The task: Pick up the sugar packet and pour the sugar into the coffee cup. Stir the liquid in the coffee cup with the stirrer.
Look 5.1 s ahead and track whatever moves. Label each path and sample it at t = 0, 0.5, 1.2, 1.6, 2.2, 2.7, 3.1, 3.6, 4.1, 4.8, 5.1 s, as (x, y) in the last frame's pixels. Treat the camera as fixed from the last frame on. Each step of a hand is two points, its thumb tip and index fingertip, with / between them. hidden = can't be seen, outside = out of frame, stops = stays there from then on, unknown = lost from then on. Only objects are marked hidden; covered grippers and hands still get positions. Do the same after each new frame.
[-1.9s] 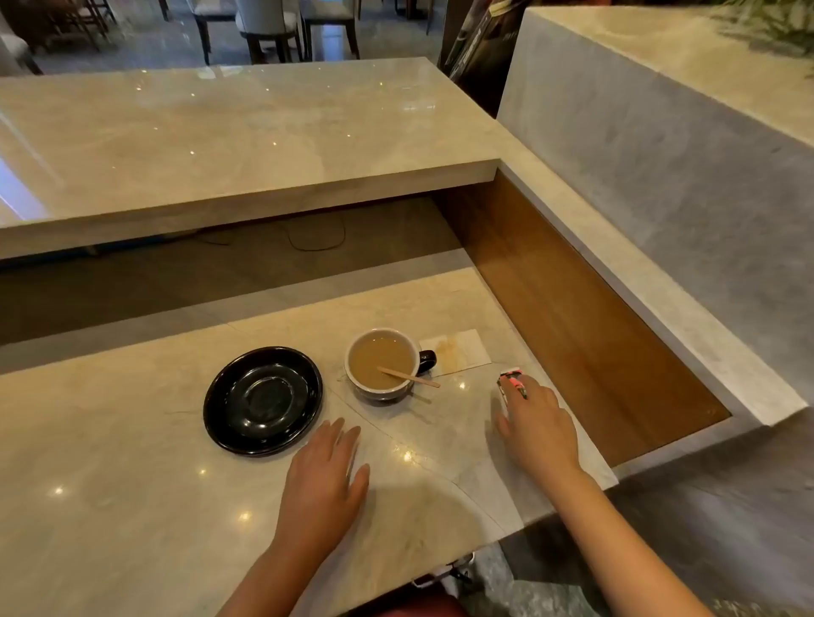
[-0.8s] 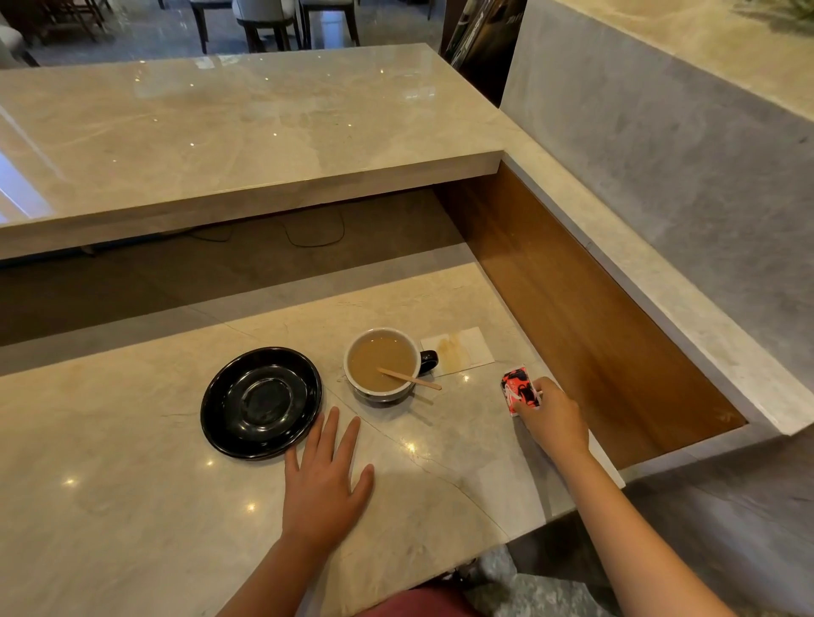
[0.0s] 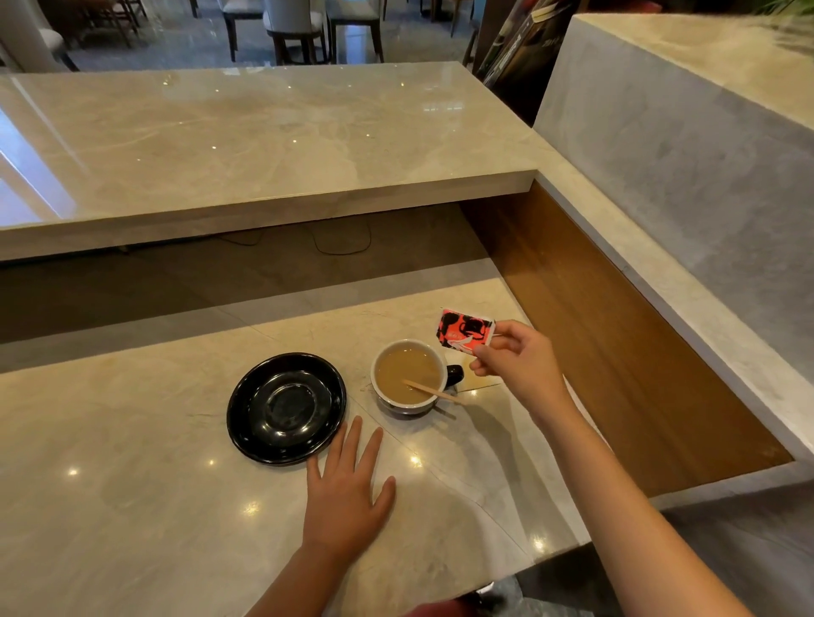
red and black sugar packet: (464, 332) (424, 331) (445, 336) (470, 335) (532, 371) (545, 410) stops
wooden stirrer: (432, 392) (432, 392) (432, 392) (432, 392) (432, 392) (432, 392) (432, 392) (432, 392) (419, 380) (452, 376) (430, 367)
right hand: (474, 347)/(474, 334) (446, 332)/(442, 326) (459, 351)/(464, 323) (487, 343)/(483, 344) (544, 391)/(545, 384) (560, 421)/(561, 419) (524, 433)/(524, 406) (456, 418)/(457, 388) (427, 382)/(421, 376) (465, 370)/(459, 372) (440, 367)/(437, 371)

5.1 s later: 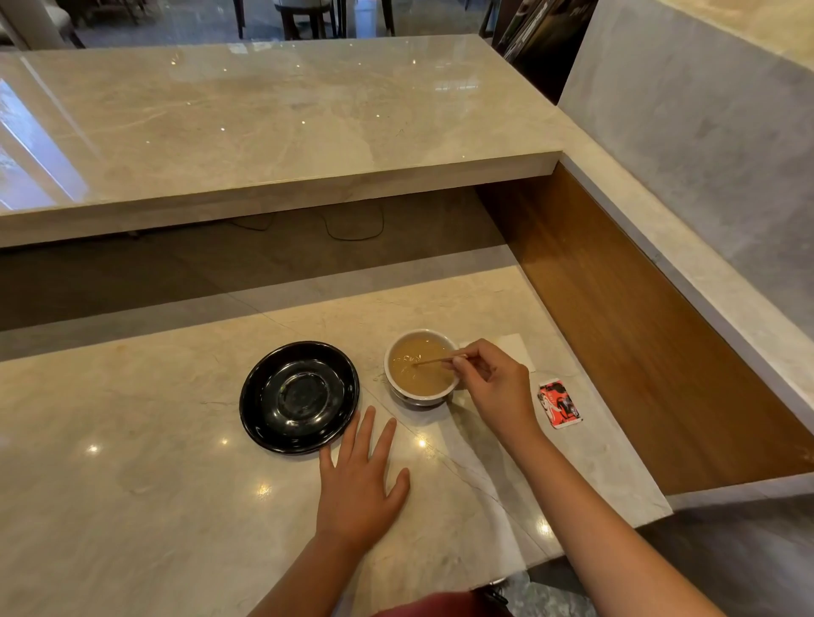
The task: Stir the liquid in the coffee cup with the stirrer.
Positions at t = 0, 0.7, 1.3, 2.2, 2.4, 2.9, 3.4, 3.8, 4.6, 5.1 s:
wooden stirrer: (445, 359) (464, 376) (456, 348) (453, 351) (465, 363) (439, 371) (465, 367) (462, 386) (526, 362) (523, 359)
right hand: (457, 359)/(453, 363) (468, 377)/(470, 382) (470, 346)/(470, 354) (465, 351)/(470, 360) (475, 363)/(483, 371) (450, 366)/(452, 375) (476, 368)/(480, 373) (484, 378)/(482, 389) (593, 364)/(586, 367) (536, 372)/(526, 364)

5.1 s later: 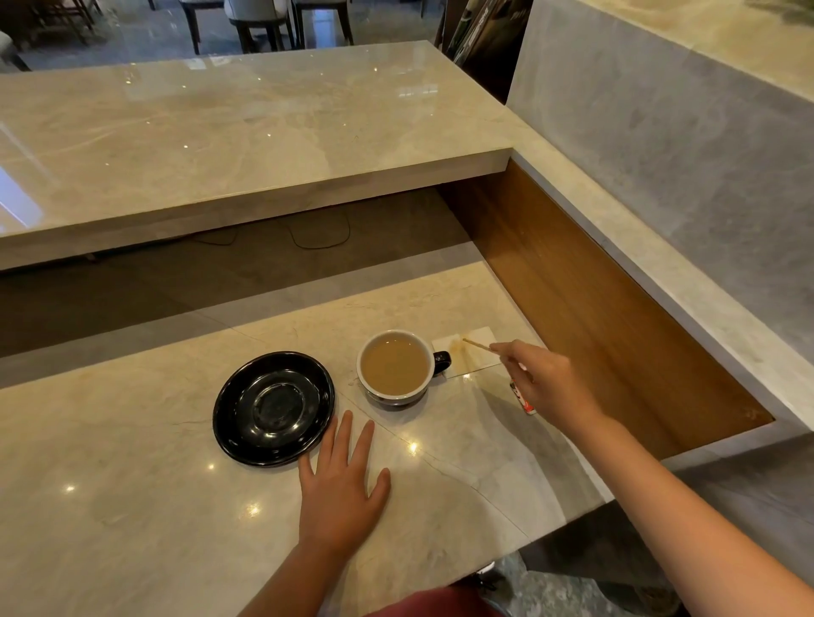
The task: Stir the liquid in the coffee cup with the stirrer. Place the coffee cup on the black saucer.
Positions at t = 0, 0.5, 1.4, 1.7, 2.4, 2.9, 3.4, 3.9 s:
wooden stirrer: (491, 350) (483, 374) (474, 371) stops
coffee cup with black handle: (396, 368) (396, 368) (396, 368) (396, 368) (390, 369) (327, 364) (258, 390) (253, 396)
right hand: (502, 361)/(493, 354) (508, 415)/(494, 398) (484, 409)/(479, 391) (389, 400)/(384, 330) (386, 410)/(363, 339) (321, 405)/(297, 329) (259, 430)/(228, 360) (255, 435)/(225, 358)

